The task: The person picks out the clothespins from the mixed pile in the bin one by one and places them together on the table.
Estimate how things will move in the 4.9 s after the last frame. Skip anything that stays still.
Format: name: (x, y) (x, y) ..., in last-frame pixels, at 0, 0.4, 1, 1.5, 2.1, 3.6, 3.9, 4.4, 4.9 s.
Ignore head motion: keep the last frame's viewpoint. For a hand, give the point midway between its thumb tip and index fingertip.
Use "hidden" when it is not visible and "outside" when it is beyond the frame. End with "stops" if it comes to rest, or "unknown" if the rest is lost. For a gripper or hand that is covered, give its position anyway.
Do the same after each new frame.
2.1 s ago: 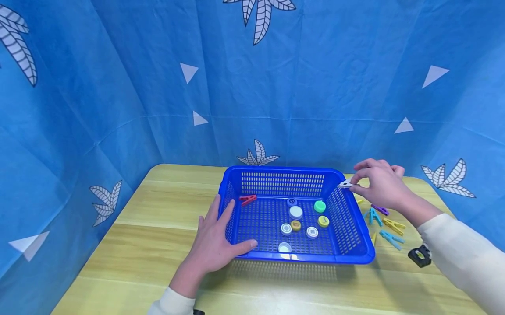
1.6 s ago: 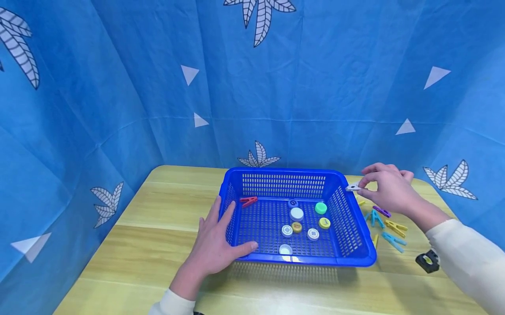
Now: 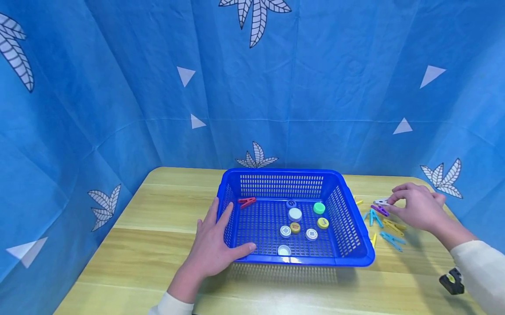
white clothespin: (381, 202) (390, 206) (397, 213) (401, 218) (402, 219) hidden (403, 221) stops
right hand: (386, 207) (394, 210) (401, 218) (406, 223) (407, 224) (385, 206) (380, 201) (371, 193) (355, 187)

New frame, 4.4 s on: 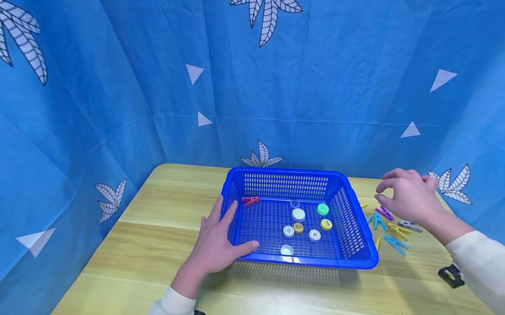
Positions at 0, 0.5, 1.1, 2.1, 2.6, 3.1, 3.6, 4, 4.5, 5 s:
right hand: (376, 196) (360, 189) (340, 181) (315, 174) (303, 173) (291, 174) (280, 178) (275, 181) (267, 184) (262, 188)

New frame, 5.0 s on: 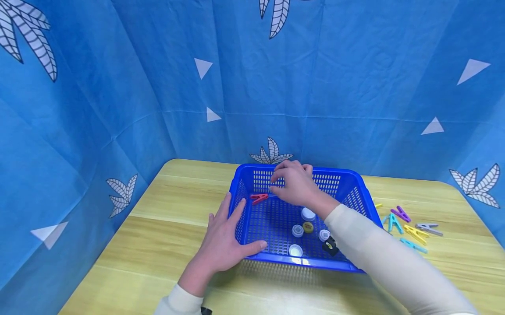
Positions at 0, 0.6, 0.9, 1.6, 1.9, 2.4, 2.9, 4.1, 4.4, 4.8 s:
right hand: (271, 186) (263, 191) (259, 194) (259, 198) (258, 199) (257, 201) (257, 202) (257, 204) (259, 201) (261, 196)

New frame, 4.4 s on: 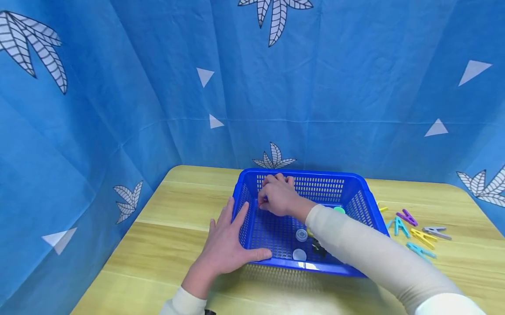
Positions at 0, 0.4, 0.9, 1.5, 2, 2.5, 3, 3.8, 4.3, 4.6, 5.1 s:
red clothespin: (263, 200) (266, 196) (273, 190) (284, 187) (294, 181) (303, 179) (315, 175) (331, 172) (345, 173) (354, 174) (363, 176)
right hand: (262, 206) (264, 201) (270, 195) (281, 192) (292, 186) (301, 182) (313, 179) (329, 175) (343, 177) (350, 178) (360, 181)

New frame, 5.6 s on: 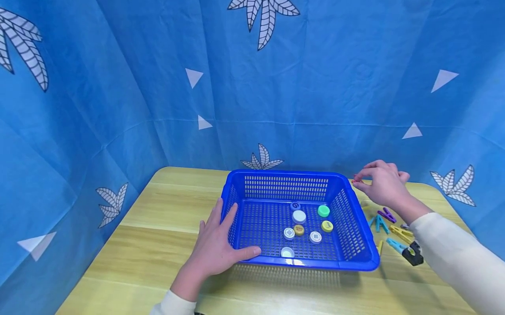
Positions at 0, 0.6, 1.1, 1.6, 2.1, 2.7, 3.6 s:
red clothespin: (355, 180) (364, 189) (363, 192) (362, 193) (361, 194) hidden hidden
right hand: (354, 184) (361, 191) (361, 195) (359, 195) stops

